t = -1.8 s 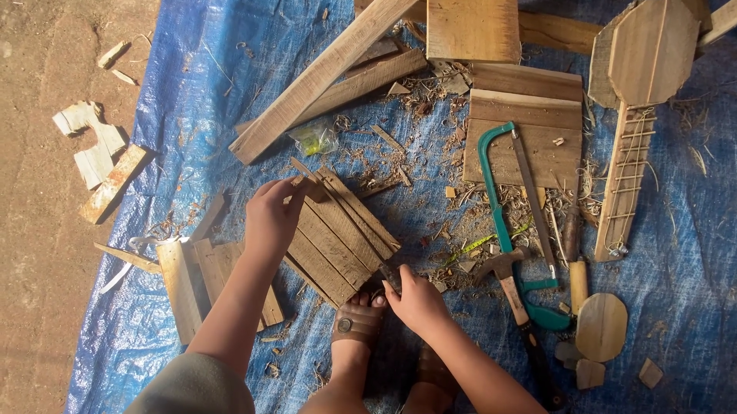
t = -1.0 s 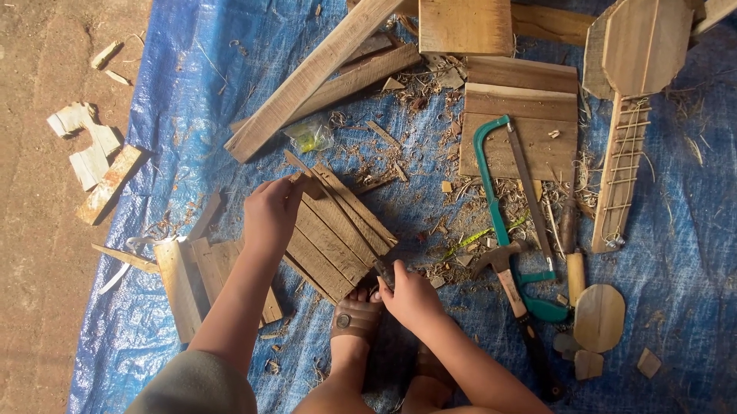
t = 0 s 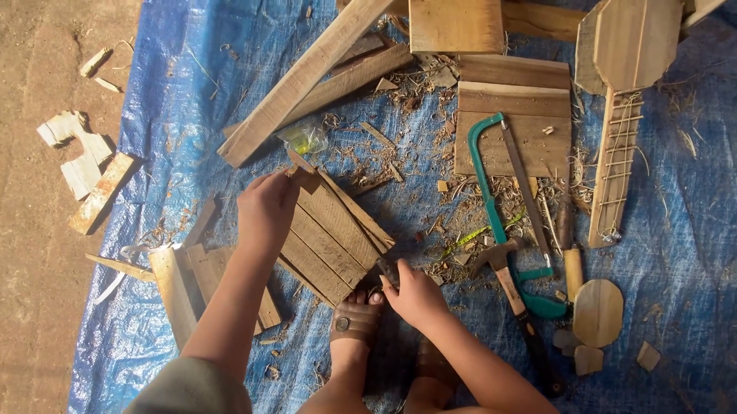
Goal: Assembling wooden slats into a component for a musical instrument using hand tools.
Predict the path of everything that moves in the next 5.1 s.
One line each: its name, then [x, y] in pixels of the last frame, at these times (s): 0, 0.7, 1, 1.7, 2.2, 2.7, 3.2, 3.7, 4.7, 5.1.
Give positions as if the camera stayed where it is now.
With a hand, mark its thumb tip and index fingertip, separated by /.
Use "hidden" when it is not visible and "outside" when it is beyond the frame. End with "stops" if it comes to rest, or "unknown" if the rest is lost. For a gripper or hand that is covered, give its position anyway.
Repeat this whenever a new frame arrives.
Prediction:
curved machete with dark handle: [373, 248] [367, 232] [362, 247] [362, 246] [371, 238] [372, 240] [368, 247] [381, 250] [369, 249] [369, 250]
short narrow wooden slat: [298, 177] [287, 180] [291, 181] [290, 179] [293, 160] [291, 163] [285, 171] [280, 184] [295, 181] [294, 181]
left hand: [298, 178]/[289, 194] [282, 180]/[278, 187] [284, 180]/[279, 188] [287, 176]/[283, 181] [287, 158]/[283, 165] [279, 161]/[276, 167] [271, 167]/[270, 170] [257, 173]/[260, 176] [290, 182]/[283, 191] [289, 182]/[282, 190]
right hand: [385, 281]/[400, 272] [373, 270]/[392, 261] [373, 284]/[390, 270] [373, 281]/[390, 272] [383, 274]/[399, 269] [384, 275]/[399, 270] [380, 283]/[394, 279] [401, 278]/[410, 269] [380, 286]/[396, 279] [382, 287]/[398, 280]

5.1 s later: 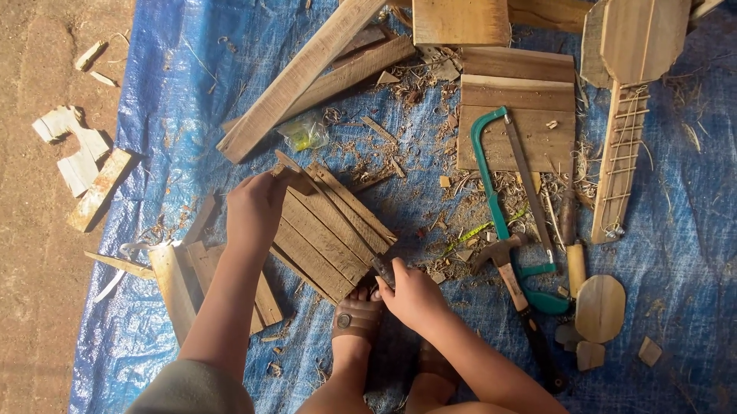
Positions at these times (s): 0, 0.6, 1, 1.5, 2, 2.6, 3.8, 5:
curved machete with dark handle: [367, 247] [367, 238] [368, 250] [368, 242] [363, 249] [366, 248] [363, 242] [374, 216]
short narrow wooden slat: [290, 178] [291, 159] [297, 181] [295, 173] [290, 185] [300, 184] [292, 179] [291, 183]
left hand: [285, 179]/[277, 187] [266, 199]/[236, 181] [244, 205]/[194, 183] [227, 202]/[183, 187] [282, 205]/[227, 169] [218, 214]/[175, 186] [287, 183]/[291, 172] [297, 182]/[282, 189]
right hand: [381, 284]/[396, 277] [378, 279]/[392, 270] [379, 286]/[394, 276] [381, 279]/[397, 272] [374, 281]/[391, 270] [378, 279]/[393, 271] [372, 277]/[386, 274] [380, 258]/[394, 250]

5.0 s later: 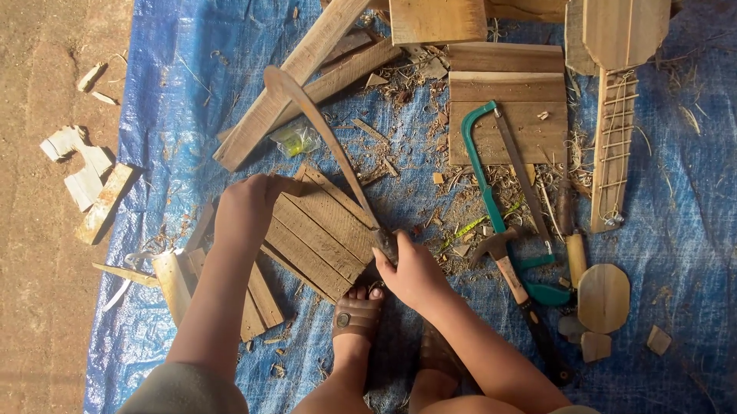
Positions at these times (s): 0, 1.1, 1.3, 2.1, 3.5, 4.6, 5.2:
curved machete with dark handle: [368, 214] [362, 230] [358, 232] [348, 237] [352, 236] [361, 236] [364, 234]
short narrow wooden slat: [283, 185] [283, 159] [283, 165] [270, 182] [276, 188] [270, 168] [250, 195]
left hand: [289, 184]/[275, 192] [248, 203]/[232, 202] [206, 219]/[198, 221] [171, 216]/[145, 197] [263, 193]/[270, 181] [277, 173]/[270, 167] [240, 185]/[242, 189]
right hand: [375, 255]/[390, 246] [371, 264]/[389, 257] [373, 269]/[386, 252] [364, 262]/[377, 259] [368, 262]/[381, 256] [373, 264]/[388, 259] [375, 262]/[387, 260]

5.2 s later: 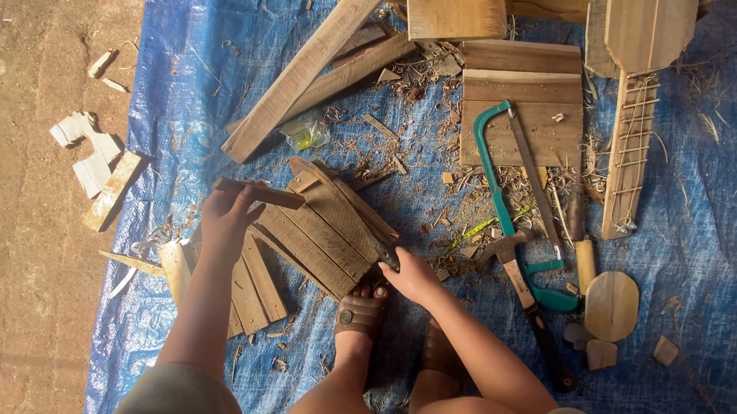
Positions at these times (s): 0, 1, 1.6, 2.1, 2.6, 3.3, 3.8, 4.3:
curved machete with dark handle: [373, 236] [389, 253] [407, 241] [361, 249] [363, 243] [368, 246] [380, 232] [384, 240]
short narrow wooden slat: [260, 193] [258, 208] [271, 203] [276, 188] [279, 176] [285, 185] stops
left hand: [251, 183]/[252, 186] [231, 209]/[227, 201] [250, 201]/[246, 187] [269, 186]/[261, 175] [282, 173]/[275, 164] [280, 185]/[277, 180] stops
right hand: [384, 265]/[396, 263] [405, 293]/[412, 289] [407, 271]/[418, 280] [373, 283]/[386, 274] [373, 281]/[386, 273] [382, 284]/[394, 280] [401, 274]/[411, 267] [401, 280]/[411, 275]

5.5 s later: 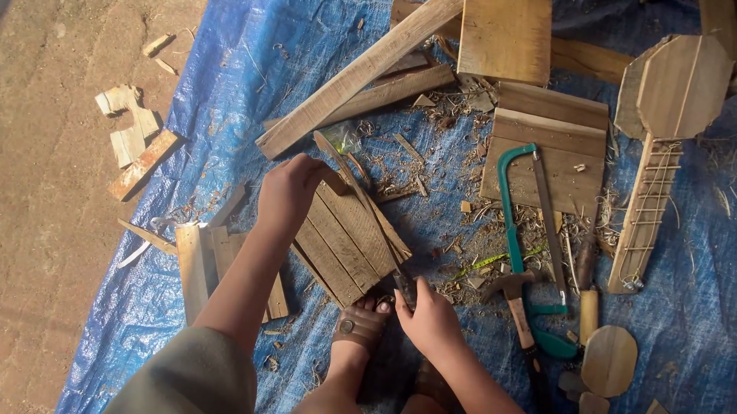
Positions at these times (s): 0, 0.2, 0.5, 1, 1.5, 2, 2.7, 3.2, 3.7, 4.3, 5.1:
curved machete with dark handle: [389, 253] [387, 260] [388, 259] [388, 263] [392, 251] [383, 259] [389, 260] [391, 262] [395, 260] [388, 266] [375, 274]
short narrow wooden slat: [326, 176] [328, 177] [329, 177] [326, 174] [325, 176] [329, 175] [330, 176] [306, 249] [301, 249] [300, 203] [306, 196]
left hand: [323, 173]/[319, 168] [326, 174]/[320, 171] [325, 175]/[324, 168] [322, 173]/[322, 167] [319, 176]/[319, 168] [322, 175]/[323, 167] [321, 180]/[310, 149] [269, 196]/[245, 180] [279, 293]/[277, 253] [288, 210]/[284, 207] [291, 203]/[286, 200]
right hand: [400, 297]/[412, 297] [397, 296]/[411, 297] [400, 297]/[413, 297] [398, 301]/[412, 298] [396, 293]/[409, 292] [396, 296]/[411, 293] [402, 298]/[416, 296] [400, 299]/[412, 300] [401, 301]/[411, 304] [396, 305]/[408, 305] [387, 311]/[403, 312]

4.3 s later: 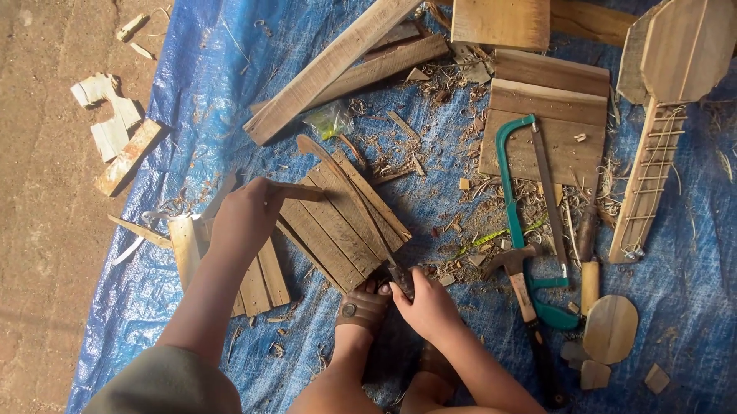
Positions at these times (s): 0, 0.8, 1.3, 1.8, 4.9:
curved machete with dark handle: [386, 250] [373, 258] [374, 256] [386, 254] [430, 285]
short narrow wooden slat: [289, 191] [295, 183] [298, 182] [311, 180] [307, 201]
left hand: [277, 200]/[273, 196] [280, 191]/[274, 189] [281, 189]/[275, 187] [304, 182]/[292, 188] [301, 197]/[293, 200]

